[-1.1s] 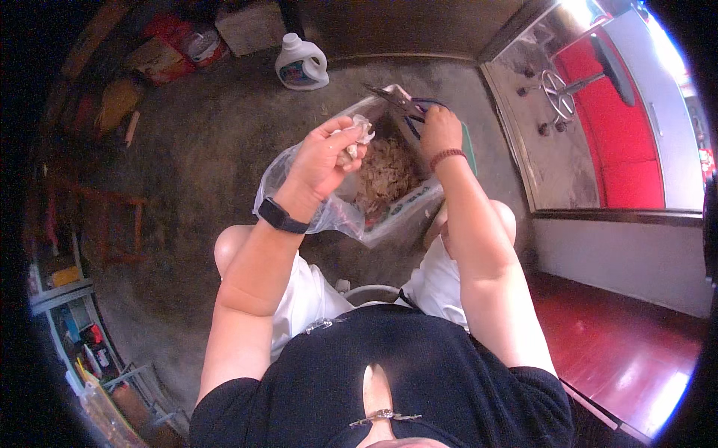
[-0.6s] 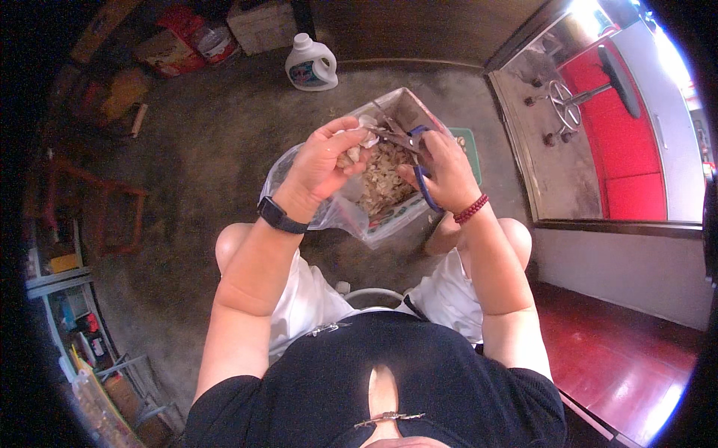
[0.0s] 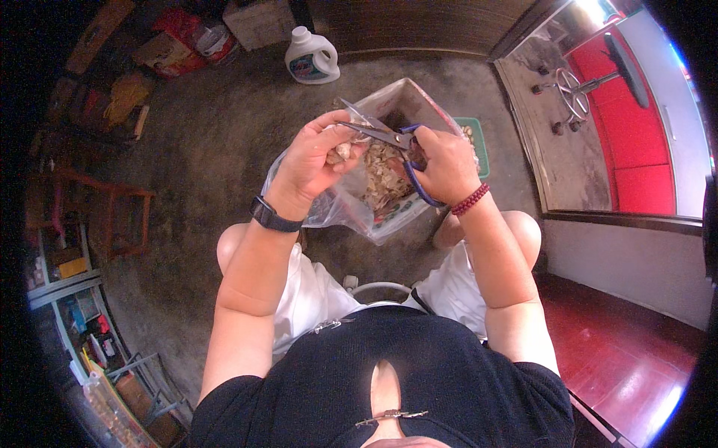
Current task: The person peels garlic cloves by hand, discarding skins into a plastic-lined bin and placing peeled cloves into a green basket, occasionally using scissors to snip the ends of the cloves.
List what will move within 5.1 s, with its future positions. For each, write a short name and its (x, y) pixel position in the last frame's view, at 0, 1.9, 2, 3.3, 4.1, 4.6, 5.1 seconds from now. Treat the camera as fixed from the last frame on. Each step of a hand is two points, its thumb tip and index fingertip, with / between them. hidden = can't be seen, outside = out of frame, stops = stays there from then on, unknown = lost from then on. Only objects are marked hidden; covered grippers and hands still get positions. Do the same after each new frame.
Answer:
blue-handled scissors: (401, 142) (417, 97) stops
single garlic clove: (360, 131) (365, 117) (366, 116) (365, 116) (378, 127) stops
left hand: (346, 127)/(351, 114) (359, 121)/(358, 117) (360, 122)/(361, 117) (361, 121)/(359, 118) (374, 136)/(372, 131) stops
right hand: (396, 162)/(422, 147) (389, 121)/(392, 112) (389, 122)/(393, 112) (393, 128)/(398, 122) (392, 124)/(387, 126) stops

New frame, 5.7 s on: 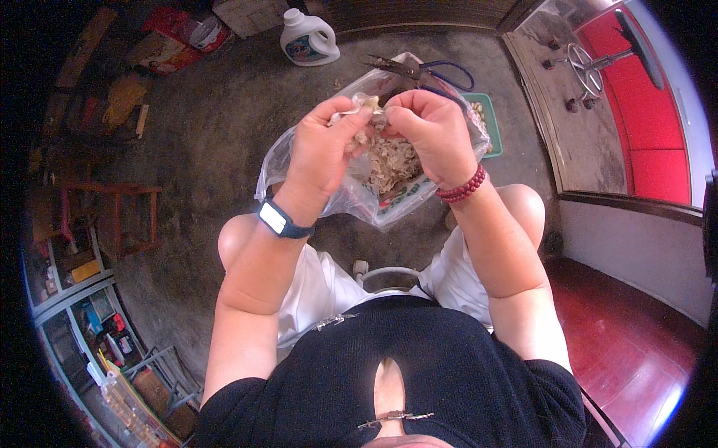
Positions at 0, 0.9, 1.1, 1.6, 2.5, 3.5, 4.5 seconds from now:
handful of garlic cloves: (350, 133) (353, 136) (352, 136) (346, 138) (337, 133) (380, 165) (359, 142)
single garlic clove: (371, 104) (379, 112) (380, 115) (366, 105) (399, 104) (408, 105) (397, 116)
left hand: (363, 111)/(363, 107) (370, 118)/(368, 112) (372, 125)/(372, 116) (352, 114)/(345, 98) (344, 100)/(350, 106) (393, 136)/(390, 132) (373, 113)/(366, 113)
right hand: (388, 111)/(385, 114) (394, 110)/(393, 112) (397, 114)/(395, 117) (395, 113)/(392, 121) (404, 109)/(406, 103) (412, 110)/(413, 103) (397, 125)/(405, 114)

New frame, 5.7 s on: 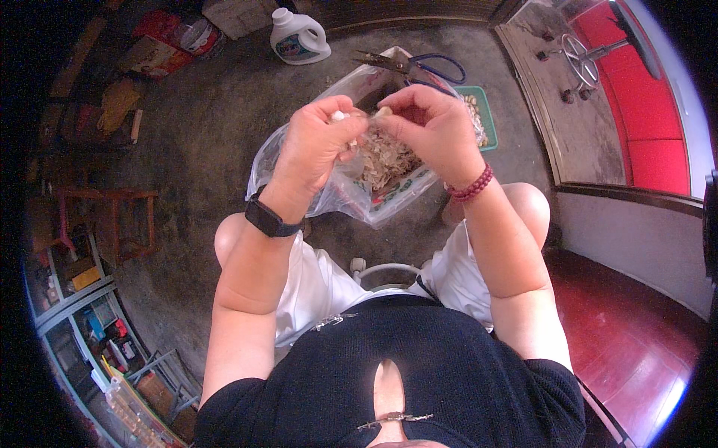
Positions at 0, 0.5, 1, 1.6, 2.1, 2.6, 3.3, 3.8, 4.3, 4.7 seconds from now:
handful of garlic cloves: (344, 130) (348, 139) (344, 127) (341, 126) (352, 130) (347, 150) (347, 158) (354, 145) (349, 141) (353, 147)
single garlic clove: (383, 113) (386, 108) (374, 108) (373, 113) (375, 110) (375, 117) (377, 128) (375, 111) (369, 102) (379, 116)
left hand: (365, 119)/(360, 112) (362, 108)/(360, 109) (361, 111)/(362, 110) (356, 112)/(358, 108) (372, 116)/(371, 116) (363, 115)/(374, 118) (362, 125)/(377, 125) (356, 109)/(369, 112) (354, 101)/(368, 109) (369, 119)/(376, 123)
right hand: (382, 122)/(386, 111) (385, 115)/(385, 101) (381, 118)/(382, 99) (387, 110)/(386, 110) (388, 109)/(390, 110) (389, 121)/(385, 117) (390, 134)/(390, 125) (386, 143)/(392, 134) (391, 117)/(397, 103) (393, 123)/(398, 113)

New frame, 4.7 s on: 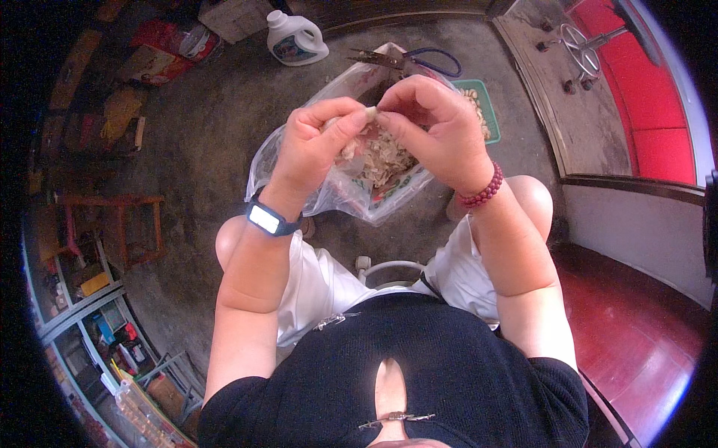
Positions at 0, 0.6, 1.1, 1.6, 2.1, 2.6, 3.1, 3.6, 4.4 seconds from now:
handful of garlic cloves: (346, 146) (347, 145) (343, 142) (343, 145) (351, 141) (328, 133) (341, 144) (334, 133) (335, 129)
single garlic clove: (370, 113) (370, 111) (364, 107) (367, 113) (367, 106) (345, 95) (363, 106) (362, 110) (361, 113)
left hand: (360, 116)/(368, 120) (363, 115)/(368, 120) (355, 110)/(365, 111) (355, 116)/(364, 117) (353, 106)/(364, 110) (330, 94)/(337, 103) (347, 103)/(358, 107) (351, 105)/(353, 111) (351, 112)/(355, 105)
right hand: (384, 120)/(389, 109) (385, 126)/(390, 116) (384, 114)/(386, 103) (384, 118)/(391, 112) (377, 127)/(385, 119) (384, 116)/(384, 116) (369, 112)/(366, 102) (370, 116)/(367, 104) (370, 122)/(367, 109)

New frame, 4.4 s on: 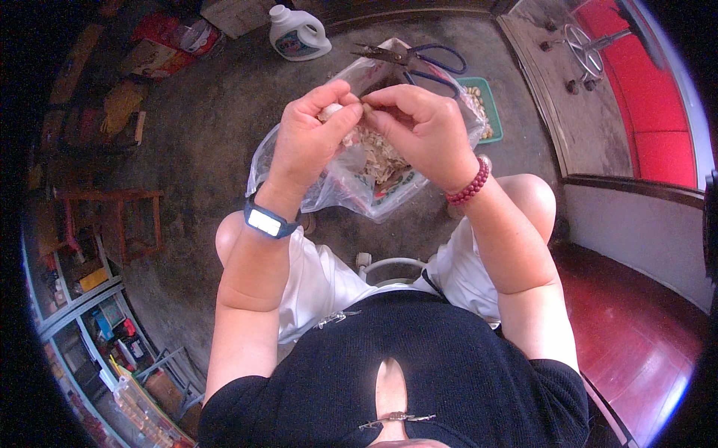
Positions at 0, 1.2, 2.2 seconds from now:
left hand: (356, 107)/(359, 100) (356, 101)/(359, 106) (353, 112)/(354, 116)

